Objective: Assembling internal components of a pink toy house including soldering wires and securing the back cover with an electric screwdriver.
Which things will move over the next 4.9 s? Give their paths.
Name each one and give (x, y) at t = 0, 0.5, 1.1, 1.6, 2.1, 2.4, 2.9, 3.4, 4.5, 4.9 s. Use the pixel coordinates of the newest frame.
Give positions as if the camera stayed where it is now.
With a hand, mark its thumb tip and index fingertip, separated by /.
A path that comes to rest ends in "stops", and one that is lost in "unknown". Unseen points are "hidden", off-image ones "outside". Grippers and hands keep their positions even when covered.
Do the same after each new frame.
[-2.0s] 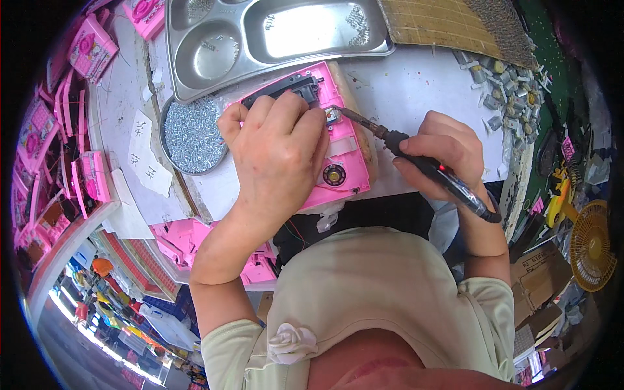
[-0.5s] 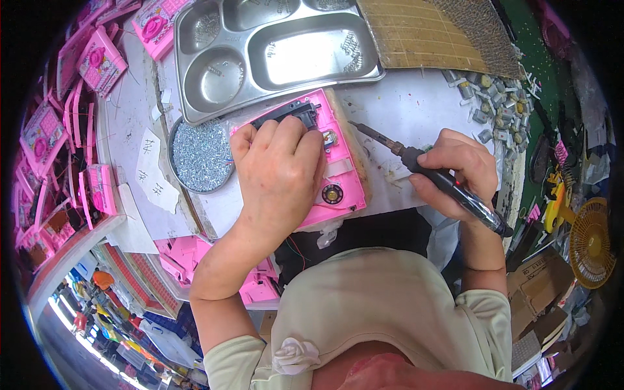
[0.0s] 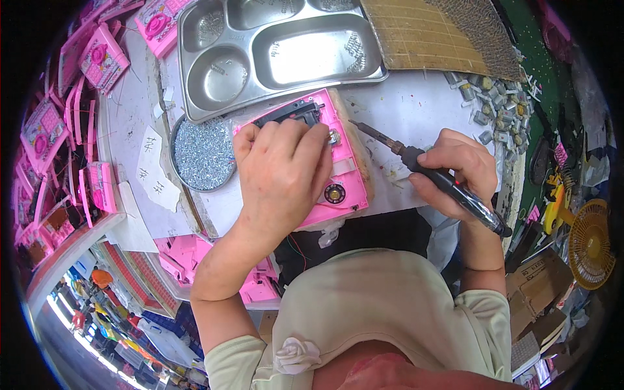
black soldering iron: (434, 174) (429, 163) (330, 126) (322, 120) (328, 147) (370, 149) (376, 187) (371, 185) (371, 174) (372, 173)
left hand: (318, 153)/(318, 132) (258, 166)/(252, 150) (288, 145)/(289, 136) (284, 146)/(291, 142) (293, 145)/(285, 145) (297, 144)/(288, 146) (293, 142)/(284, 144) stops
right hand: (410, 174)/(426, 158) (409, 169)/(424, 144) (310, 141)/(294, 92) (297, 137)/(282, 89) (322, 165)/(300, 135) (345, 162)/(347, 130) (363, 187)/(355, 172) (358, 180)/(349, 168) (357, 173)/(347, 158) (359, 171)/(348, 156)

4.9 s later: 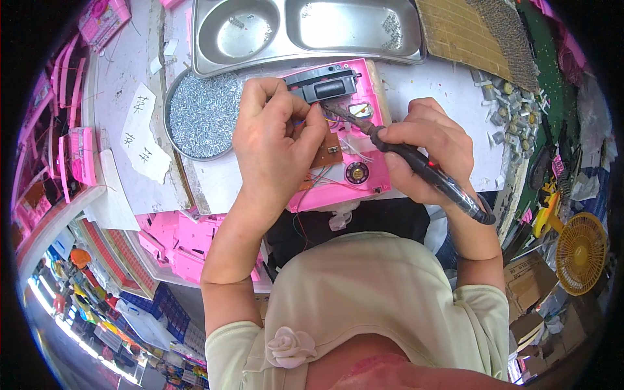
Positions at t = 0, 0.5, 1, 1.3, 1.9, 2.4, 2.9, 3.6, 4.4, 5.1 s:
black soldering iron: (408, 154) (413, 158) (407, 155) (412, 147) (421, 143) (437, 158) (443, 160) (461, 161) (383, 128) (449, 179)
left hand: (316, 110)/(302, 113) (315, 110)/(302, 113) (308, 107)/(300, 111) (314, 109)/(302, 112) (314, 109)/(301, 111) (312, 108)/(300, 113) (308, 112)/(299, 111) (309, 117)/(301, 111) (343, 148)/(337, 141) (338, 165)/(343, 154)
right hand: (389, 150)/(388, 133) (397, 154)/(397, 138) (390, 152)/(386, 133) (390, 145)/(389, 124) (399, 143)/(397, 117) (420, 159)/(424, 134) (424, 160)/(431, 137) (445, 161)/(454, 136) (362, 141)/(364, 100) (430, 182)/(427, 168)

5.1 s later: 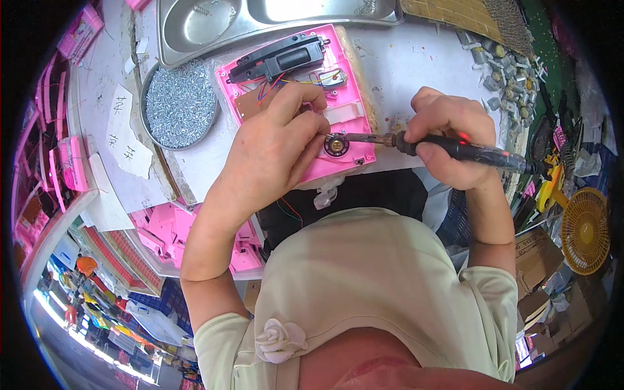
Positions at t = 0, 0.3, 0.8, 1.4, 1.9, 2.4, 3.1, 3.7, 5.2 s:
black soldering iron: (439, 145) (434, 142) (431, 146) (452, 147) (439, 146) (435, 146) (436, 145) (453, 147) hidden
right hand: (418, 150)/(412, 134) (412, 147)/(402, 131) (402, 148)/(393, 134) (430, 148)/(426, 133) (418, 149)/(410, 133) (410, 149)/(401, 135) (410, 149)/(402, 133) (430, 150)/(425, 130) (457, 127)/(456, 111)

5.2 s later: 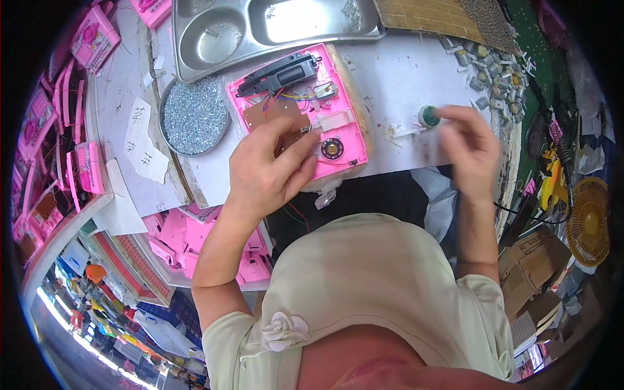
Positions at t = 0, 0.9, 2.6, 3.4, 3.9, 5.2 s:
left hand: (307, 157)/(314, 134) (324, 121)/(323, 95) (307, 100)/(317, 86) (312, 103)/(322, 90) (312, 81)/(318, 57) (297, 139)/(247, 90)
right hand: (444, 127)/(443, 112) (344, 83)/(356, 77) (331, 97)/(340, 89) unknown

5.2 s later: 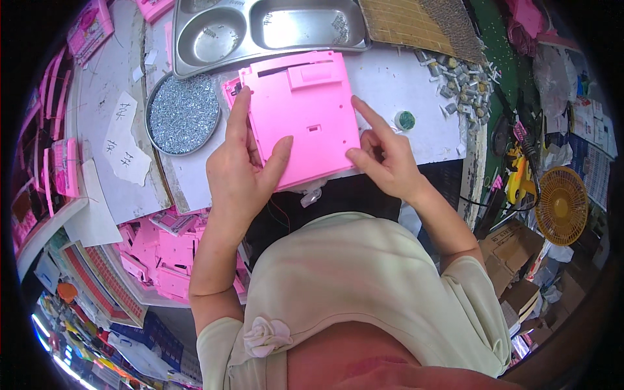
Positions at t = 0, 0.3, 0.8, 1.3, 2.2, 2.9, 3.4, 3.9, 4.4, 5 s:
pink plastic back cover: (300, 119) (292, 121) (284, 120) (286, 123) (281, 127) (276, 130) (278, 126) (290, 121) (292, 119) (283, 125)
left hand: (285, 140)/(240, 91) (276, 144)/(233, 98) (265, 144)/(225, 106) (262, 156)/(241, 122) (276, 192)/(251, 143) (232, 120)/(228, 100) (254, 132)/(246, 101) (272, 152)/(250, 106) (272, 152)/(256, 103) (178, 129)/(173, 127)
right hand: (346, 154)/(354, 98) (341, 148)/(339, 94) (336, 153)/(326, 97) (338, 158)/(322, 106) (306, 179)/(258, 142) (298, 188)/(251, 136) (301, 163)/(275, 122) (332, 94)/(327, 75) (321, 91)/(333, 86) (201, 99)/(202, 96)

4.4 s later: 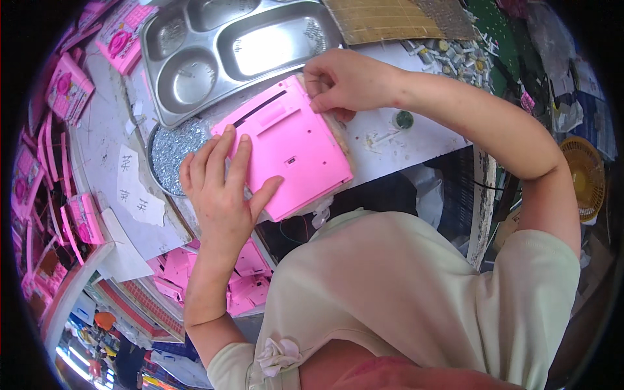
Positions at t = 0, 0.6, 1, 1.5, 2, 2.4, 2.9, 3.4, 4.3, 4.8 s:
left hand: (274, 178)/(247, 137) (182, 169)/(177, 168) (171, 161)/(168, 167) (171, 170)/(172, 176) (215, 162)/(213, 167) (232, 140)/(222, 144) (231, 144)/(222, 147) (232, 142)/(224, 144) (225, 145)/(217, 151) (323, 167)/(324, 161)
right hand: (311, 109)/(322, 101) (197, 138)/(197, 134) (174, 139)/(172, 131) (283, 63)/(298, 64) (285, 80)/(300, 76) (282, 83)/(292, 78) (283, 69)/(295, 67) (282, 86)/(289, 81) (321, 129)/(318, 118) (337, 123)/(320, 106)

